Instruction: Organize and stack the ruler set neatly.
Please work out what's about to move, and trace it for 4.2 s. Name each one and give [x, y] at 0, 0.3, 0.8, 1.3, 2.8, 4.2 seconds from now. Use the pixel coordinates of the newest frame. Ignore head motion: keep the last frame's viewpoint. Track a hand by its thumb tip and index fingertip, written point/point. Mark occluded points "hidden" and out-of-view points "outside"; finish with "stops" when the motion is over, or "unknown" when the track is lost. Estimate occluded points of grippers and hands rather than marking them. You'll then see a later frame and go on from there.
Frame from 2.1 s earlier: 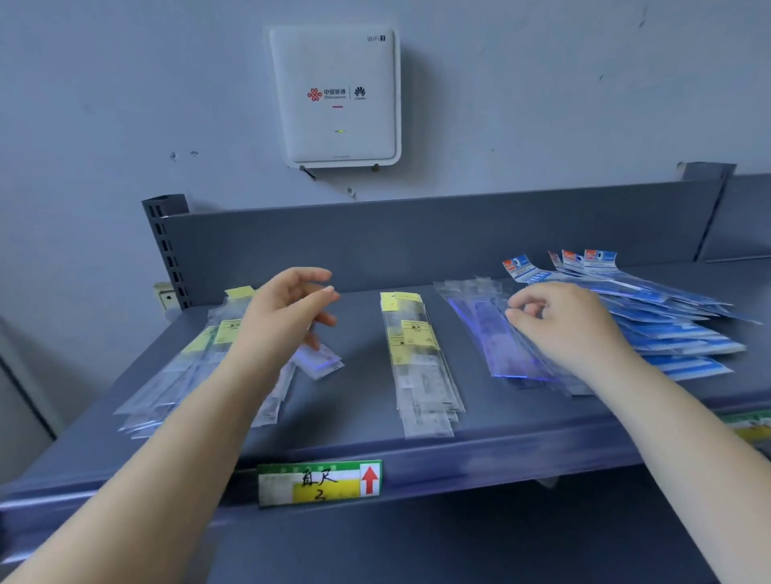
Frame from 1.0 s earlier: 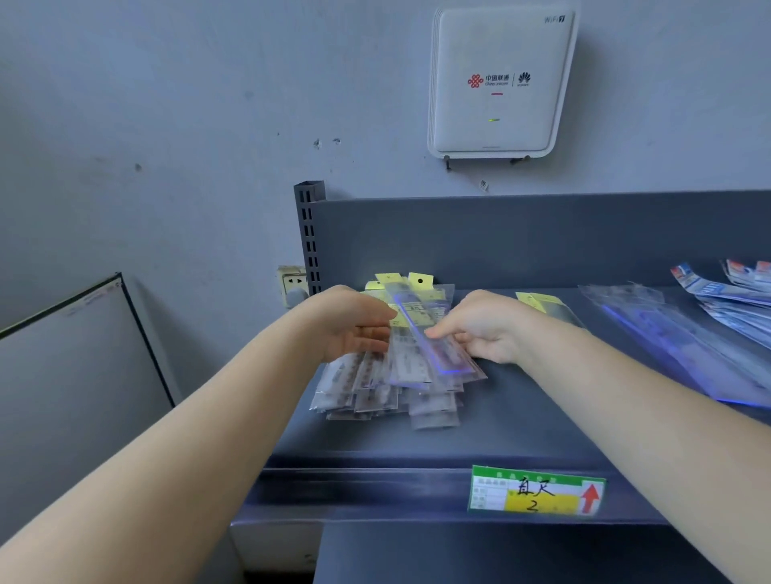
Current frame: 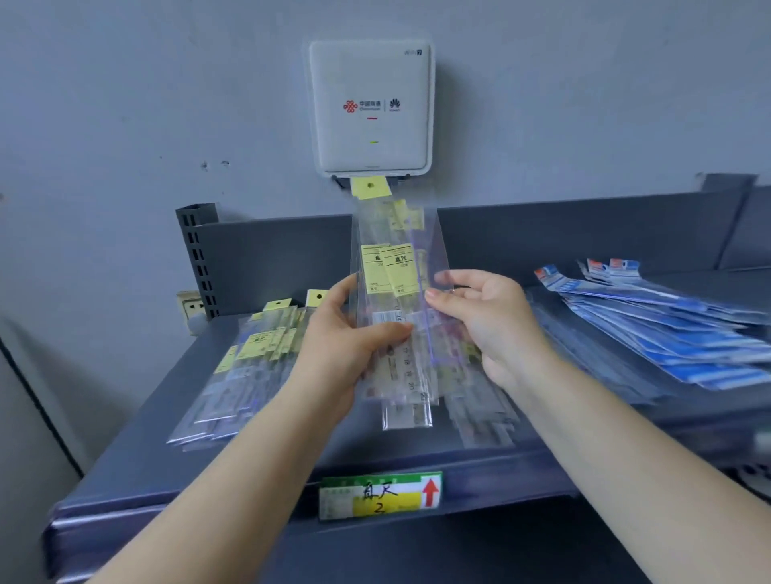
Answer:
bunch of assorted packaged rulers: [398, 301] [443, 306] [448, 311] [396, 296] [431, 311] [417, 305]
purple ruler in clear sleeve: [436, 295] [535, 281] hidden hidden hidden hidden
left hand: [412, 329]/[375, 277] [453, 339]/[407, 277] [454, 346]/[407, 278] [421, 323]/[363, 269] [457, 340]/[396, 275] [425, 329]/[392, 275]
right hand: [423, 292]/[431, 278] [525, 290]/[529, 281] [464, 334]/[479, 316] [479, 334]/[489, 315] [414, 367]/[451, 312] [447, 337]/[461, 320]

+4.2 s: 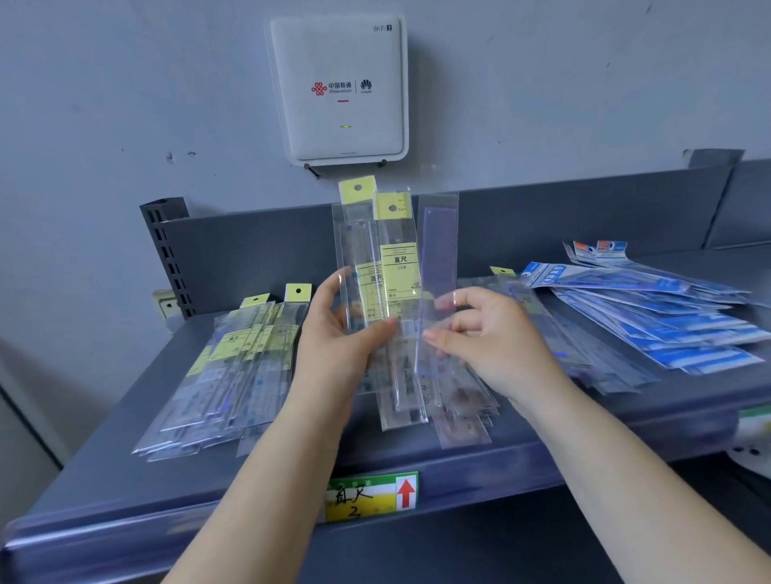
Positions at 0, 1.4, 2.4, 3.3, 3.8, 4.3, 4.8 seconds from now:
bunch of assorted packaged rulers: [385, 299] [354, 298] [413, 313] hidden hidden hidden hidden
thick bunch of assorted packaged rulers: [229, 373] [229, 373] [229, 373] [229, 373] [244, 356] [253, 310] [333, 316]
left hand: [395, 323]/[361, 268] [389, 316]/[339, 263] [428, 327]/[413, 290] [174, 343]/[187, 355] [216, 355]/[230, 346] [256, 326]/[243, 289] [368, 352]/[332, 296]
right hand: [419, 331]/[432, 313] [399, 333]/[420, 304] [549, 312]/[557, 293] [261, 334]/[287, 338] [246, 352]/[250, 350] [262, 308]/[256, 292] [337, 310]/[329, 295]

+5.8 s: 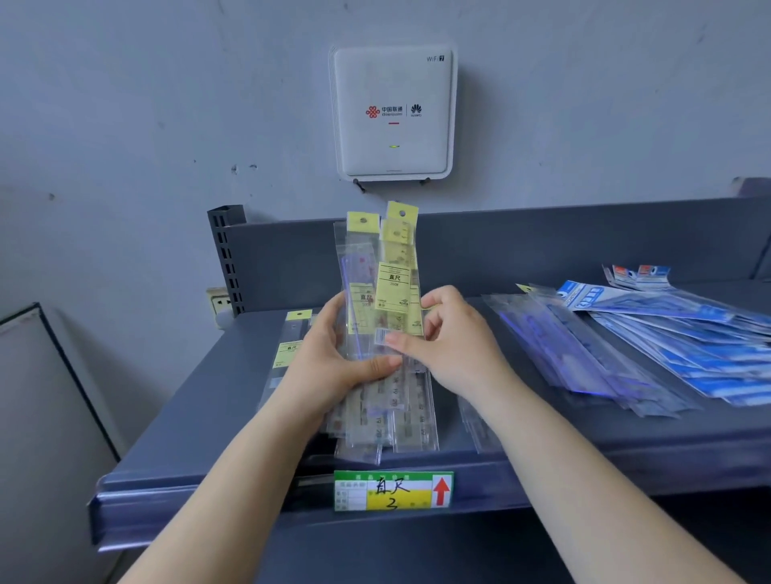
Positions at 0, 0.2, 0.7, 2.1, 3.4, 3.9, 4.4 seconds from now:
thick bunch of assorted packaged rulers: [383, 331] [374, 334] [382, 336] [371, 331] [479, 303] [458, 302] [482, 303]
left hand: [409, 372]/[375, 298] [398, 366]/[377, 307] [402, 368]/[374, 302] [396, 364]/[348, 274] [515, 328]/[471, 257] [495, 313]/[444, 257] [499, 300]/[469, 259]
right hand: [379, 334]/[413, 308] [400, 328]/[417, 309] [417, 330]/[439, 315] [409, 356]/[419, 329] [538, 322]/[547, 320] [457, 340]/[483, 327] [575, 342]/[613, 312]

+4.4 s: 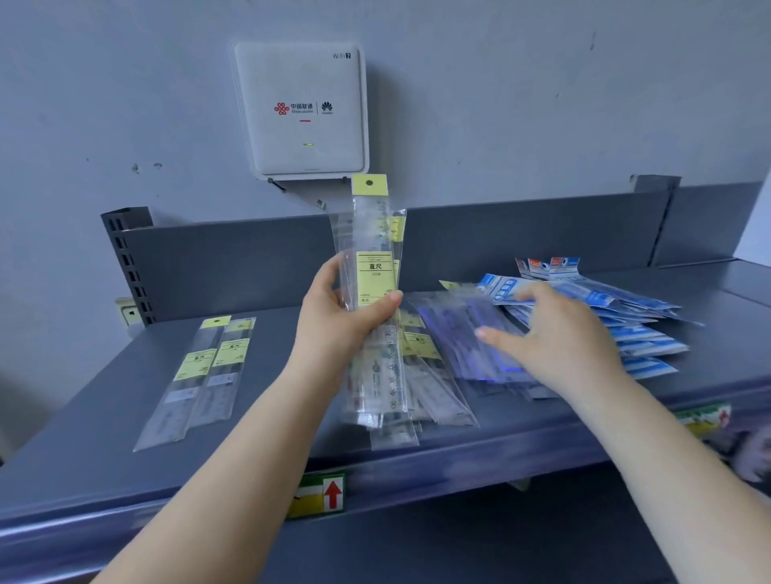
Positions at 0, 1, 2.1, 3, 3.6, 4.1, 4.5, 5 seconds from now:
thick bunch of assorted packaged rulers: [376, 301] [342, 322] [358, 318] [322, 323] [350, 323] [361, 318] hidden hidden
purple ruler in clear sleeve: hidden hidden hidden hidden hidden [340, 260] [302, 304] [435, 266]
left hand: [397, 297]/[369, 257] [373, 295]/[351, 252] [376, 278]/[364, 261] [329, 272]/[320, 266] [362, 279]/[358, 274] [390, 277]/[351, 280] [309, 277]/[303, 276] [367, 267]/[373, 285]
right hand: [473, 333]/[510, 303] [362, 317]/[388, 314] [474, 320]/[493, 314] [487, 337]/[509, 316] [433, 302]/[436, 298] [343, 350]/[380, 338] [394, 339]/[409, 328] [433, 312]/[442, 314]

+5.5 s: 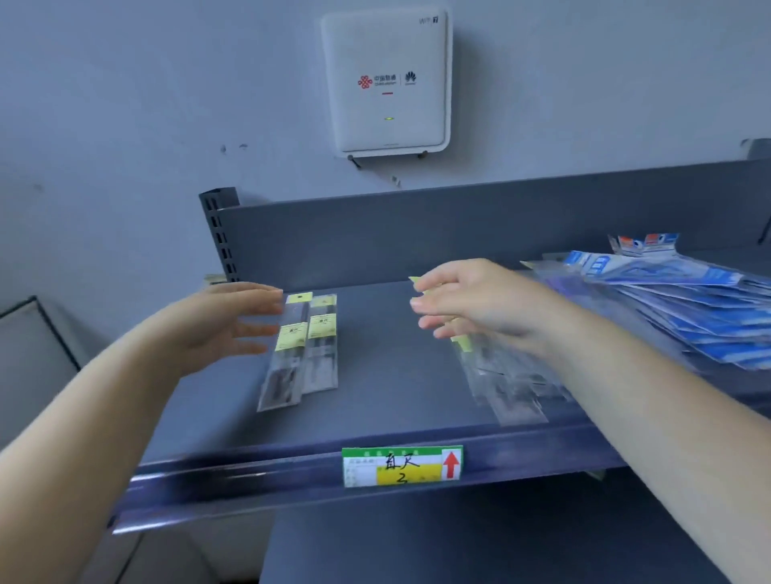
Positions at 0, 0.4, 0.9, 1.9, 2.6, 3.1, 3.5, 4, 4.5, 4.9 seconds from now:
stack of yellow-labeled clear rulers: [504, 367] [504, 367] [504, 367] [458, 341] [366, 349] [360, 346] [365, 347] [344, 348] [341, 331] [338, 228]
pair of yellow-labeled clear rulers: [302, 347] [278, 332] [292, 293] hidden hidden hidden hidden hidden hidden hidden
left hand: [279, 297]/[287, 298] [263, 312]/[277, 324] [315, 313]/[313, 279] [433, 329]/[439, 314] [325, 321]/[329, 333] [354, 344]/[365, 337] [371, 345]/[375, 333] [341, 332]/[349, 322] [348, 303]/[343, 288] [342, 230]/[326, 186]
right hand: [407, 305]/[409, 295] [309, 312]/[312, 314] [309, 294]/[304, 288] [440, 344]/[453, 343] [404, 304]/[424, 324] [366, 313]/[370, 321] [366, 321]/[364, 321] [377, 328]/[357, 319] [355, 324]/[342, 298] [341, 267]/[347, 210]

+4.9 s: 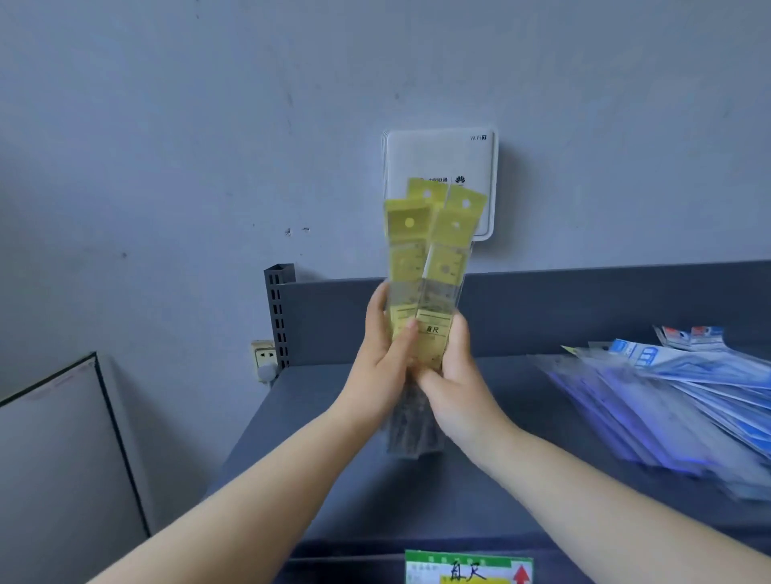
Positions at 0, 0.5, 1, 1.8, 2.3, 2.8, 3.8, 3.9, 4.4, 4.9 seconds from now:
stack of yellow-labeled clear rulers: [423, 323] [420, 316] [412, 334] [405, 416] [405, 422] [402, 424] [394, 421] [392, 423] stops
left hand: [413, 318]/[400, 277] [407, 310]/[405, 282] [427, 337]/[419, 322] [398, 434]/[394, 390] [399, 443]/[399, 403] [405, 444]/[403, 407] [355, 416]/[374, 376] [348, 424]/[369, 398] [359, 418]/[365, 377] [360, 403]/[365, 351]
right hand: [409, 352]/[417, 299] [413, 353]/[419, 293] [399, 393]/[410, 319] [444, 424]/[424, 398] [490, 429]/[476, 354] [445, 430]/[444, 374] [430, 430]/[427, 405] [429, 428]/[428, 408] [432, 434]/[431, 411] [432, 434]/[429, 407]

